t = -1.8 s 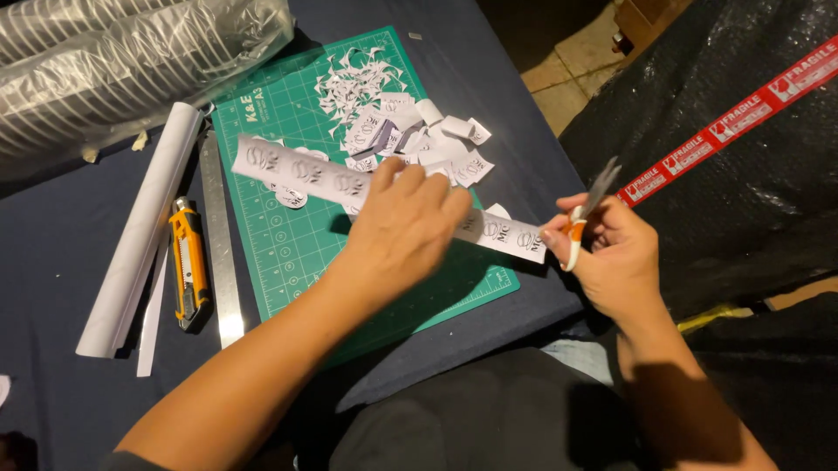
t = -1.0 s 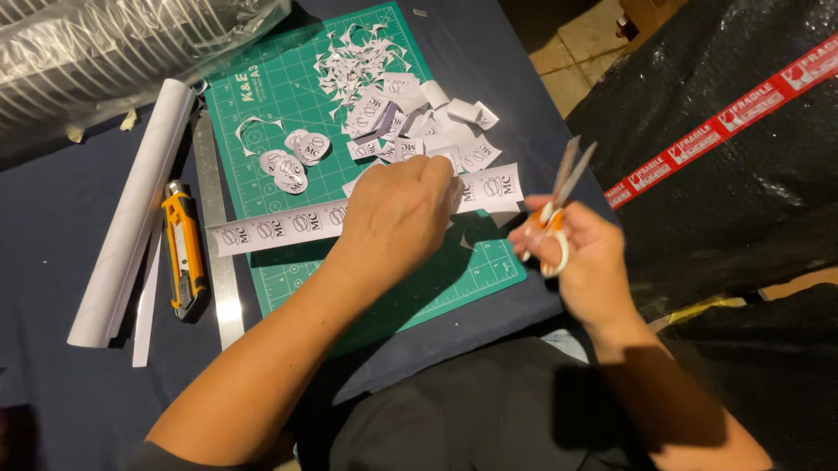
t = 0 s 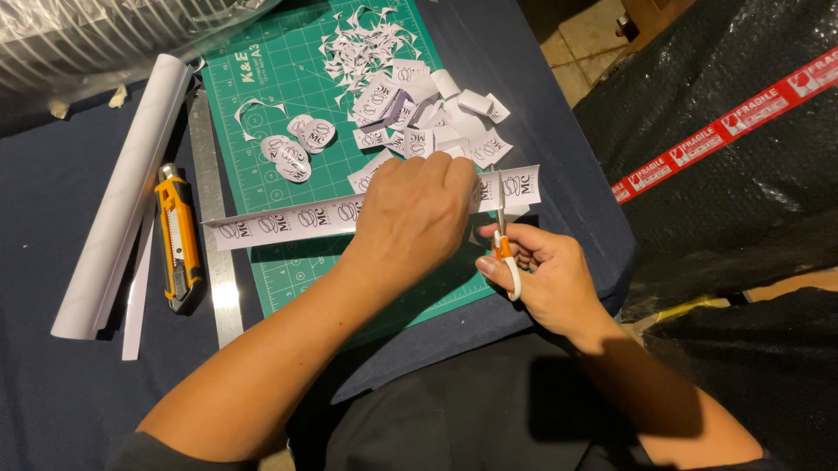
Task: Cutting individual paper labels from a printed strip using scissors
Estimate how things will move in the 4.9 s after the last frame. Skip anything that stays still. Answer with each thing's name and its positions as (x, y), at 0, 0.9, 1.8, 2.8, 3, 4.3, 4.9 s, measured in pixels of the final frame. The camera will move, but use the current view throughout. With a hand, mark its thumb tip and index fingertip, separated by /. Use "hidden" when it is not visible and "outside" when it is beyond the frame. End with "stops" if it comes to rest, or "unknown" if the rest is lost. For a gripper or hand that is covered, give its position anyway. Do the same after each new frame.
orange and white scissors: (503, 241) (502, 236) (502, 239) (501, 241) (499, 240) (497, 241) (541, 209)
left hand: (458, 186)/(452, 189) (460, 182)/(452, 185) (463, 180)/(455, 187) (465, 177)/(454, 186) (466, 176)/(454, 184) (466, 182)/(452, 188) (477, 202)/(466, 206)
right hand: (480, 265)/(481, 234) (481, 263)/(481, 232) (480, 262)/(481, 232) (479, 263)/(480, 238) (480, 262)/(481, 238) (479, 261)/(482, 236) (502, 227)/(511, 199)

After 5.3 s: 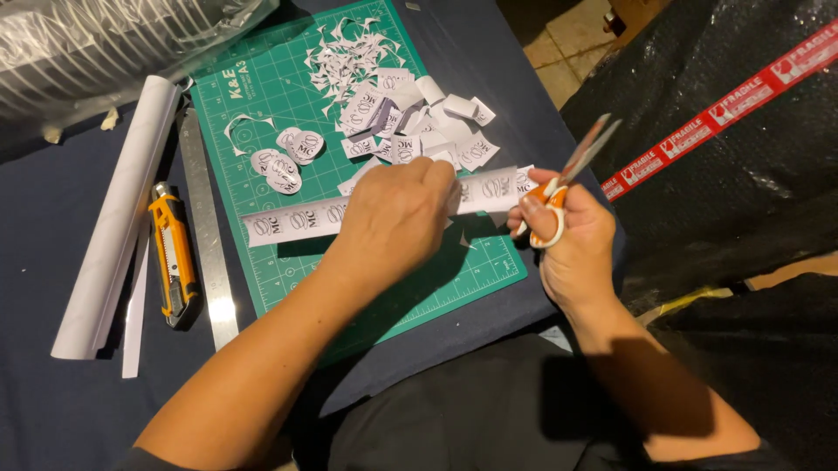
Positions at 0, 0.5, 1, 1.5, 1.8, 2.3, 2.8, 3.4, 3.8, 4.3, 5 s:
orange and white scissors: (558, 187) (491, 244) (491, 239) (490, 240) (489, 240) (488, 240) (487, 241) (486, 240) (487, 240) (556, 187) (493, 240)
printed paper label strip: (382, 209) (375, 210) (380, 213) (381, 214) (381, 214) (381, 215) (378, 217) (374, 219) (355, 224) (404, 212) (400, 210)
right hand: (520, 200)/(530, 176) (468, 267)/(470, 240) (467, 263)/(469, 239) (467, 264)/(469, 240) (467, 264)/(468, 241) (466, 264)/(468, 241) (468, 265)/(471, 240) (465, 262)/(469, 242) (463, 259)/(466, 242) (516, 198)/(531, 172) (466, 263)/(468, 238)

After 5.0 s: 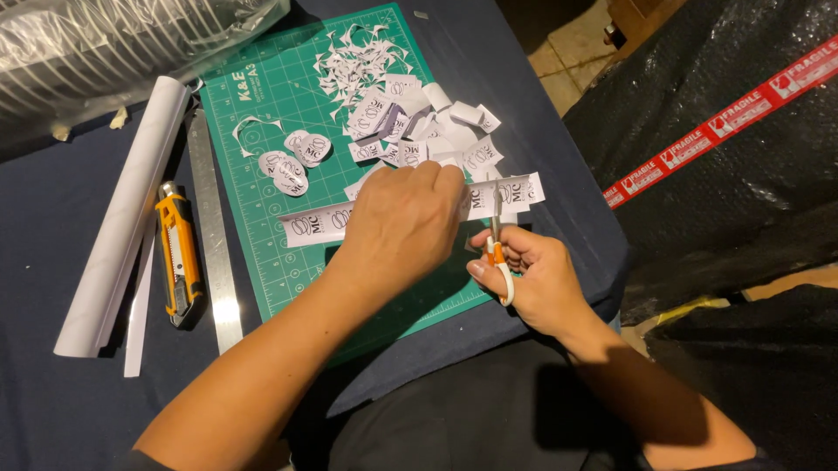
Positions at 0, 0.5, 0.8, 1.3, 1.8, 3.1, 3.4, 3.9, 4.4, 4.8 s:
orange and white scissors: (498, 245) (494, 247) (493, 247) (495, 248) (492, 247) (489, 245) (490, 244) (487, 271) (528, 215) (569, 196)
printed paper label strip: (407, 213) (408, 215) (408, 215) (408, 216) (406, 218) (397, 219) (381, 220) (416, 244) (414, 227) (437, 210)
left hand: (452, 194)/(442, 198) (454, 198)/(444, 200) (451, 198)/(442, 202) (452, 196)/(445, 201) (450, 195)/(442, 201) (446, 198)/(440, 203) (444, 195)/(438, 200) (501, 247)/(484, 236) (481, 213)/(496, 179) (454, 203)/(451, 200)
right hand: (471, 268)/(473, 243) (469, 268)/(471, 246) (469, 268)/(471, 247) (469, 271)/(471, 249) (468, 268)/(470, 251) (468, 264)/(471, 250) (466, 263)/(469, 250) (465, 279)/(476, 267) (504, 242)/(503, 220) (531, 215)/(543, 186)

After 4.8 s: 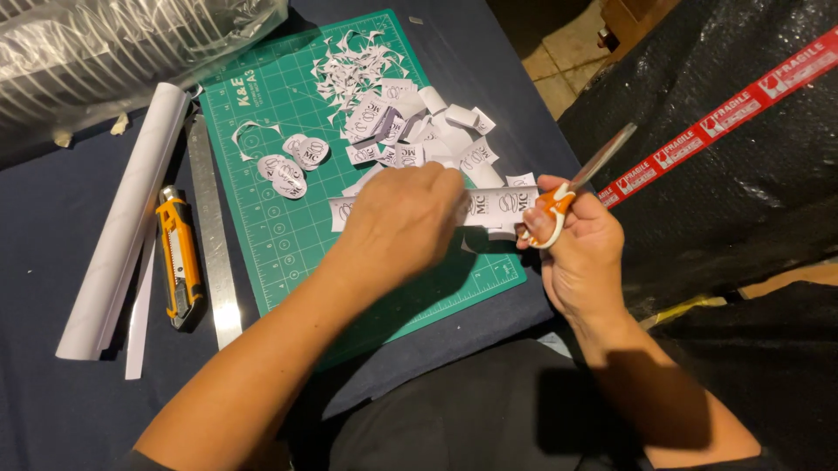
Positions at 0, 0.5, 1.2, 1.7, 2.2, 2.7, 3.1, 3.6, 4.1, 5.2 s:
orange and white scissors: (564, 194) (499, 247) (494, 245) (492, 244) (490, 243) (490, 243) (488, 242) (491, 241) (549, 198) (489, 247)
printed paper label strip: (435, 209) (425, 201) (427, 208) (427, 210) (427, 210) (425, 210) (420, 210) (401, 217) (465, 210) (467, 204)
left hand: (451, 202)/(449, 199) (441, 187)/(436, 192) (444, 194)/(440, 198) (446, 193)/(438, 197) (447, 191)/(441, 196) (446, 190)/(439, 195) (444, 190)/(437, 196) (440, 191)/(435, 197) (448, 206)/(441, 203) (444, 198)/(441, 203)
right hand: (527, 213)/(539, 185) (481, 273)/(477, 242) (477, 266)/(472, 241) (475, 265)/(471, 240) (475, 266)/(472, 242) (473, 268)/(472, 245) (470, 267)/(470, 246) (473, 261)/(473, 241) (514, 212)/(528, 187) (470, 267)/(467, 244)

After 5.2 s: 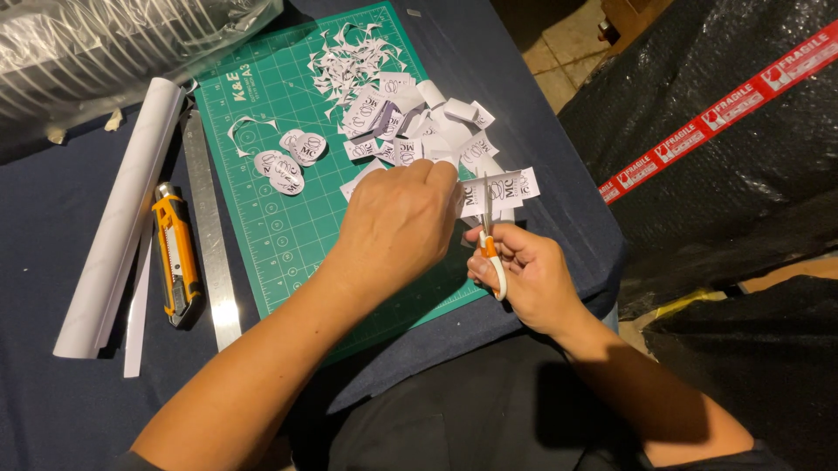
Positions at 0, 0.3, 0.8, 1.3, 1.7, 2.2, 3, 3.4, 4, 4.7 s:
orange and white scissors: (488, 241) (487, 240) (486, 238) (484, 238) (484, 238) (482, 238) (529, 213) (490, 240) stops
left hand: (443, 192)/(440, 197) (445, 192)/(439, 196) (444, 184)/(438, 195) (442, 181)/(439, 194) (442, 182)/(438, 192) (437, 182)/(434, 193) (441, 174)/(430, 183) (452, 184)/(440, 195) stops
right hand: (470, 262)/(467, 238) (469, 262)/(466, 238) (469, 262)/(466, 237) (467, 261)/(466, 240) (466, 264)/(466, 243) (465, 264)/(464, 245) (510, 230)/(503, 215) (473, 263)/(468, 238) stops

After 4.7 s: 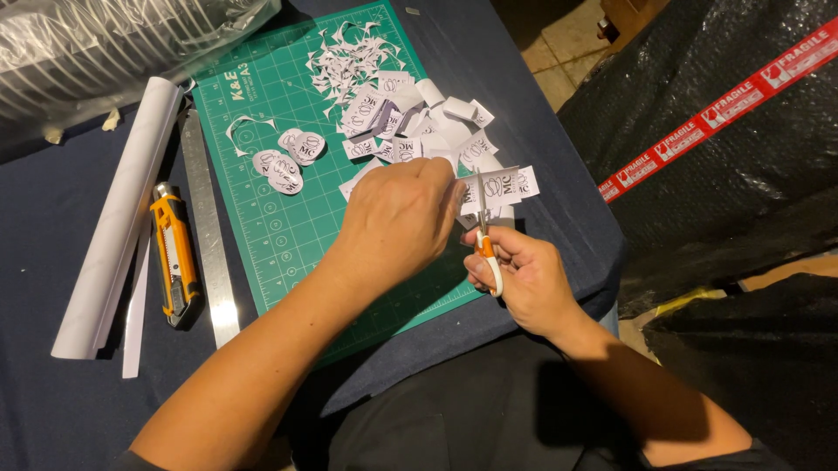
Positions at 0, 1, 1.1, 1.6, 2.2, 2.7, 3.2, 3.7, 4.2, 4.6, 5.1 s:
orange and white scissors: (484, 237) (483, 237) (484, 237) (519, 210) (508, 228) (485, 236) stops
printed paper label strip: (470, 194) (465, 196) (464, 197) (470, 205) (458, 169) (472, 189) (472, 189) (472, 189) (471, 191) (473, 200) (455, 201)
left hand: (452, 182)/(437, 195) (450, 184)/(439, 196) (451, 183)/(438, 196) (453, 199)/(447, 205) (452, 179)/(454, 177) (471, 192)/(468, 187) (473, 195)/(471, 191) (474, 194)/(470, 192) (469, 195)/(465, 193) (472, 205)/(468, 202) (469, 204)/(467, 200)
right hand: (470, 261)/(466, 240) (467, 263)/(467, 243) (466, 264)/(466, 244) (492, 229)/(495, 206) (488, 247)/(483, 227) (469, 260)/(465, 234) stops

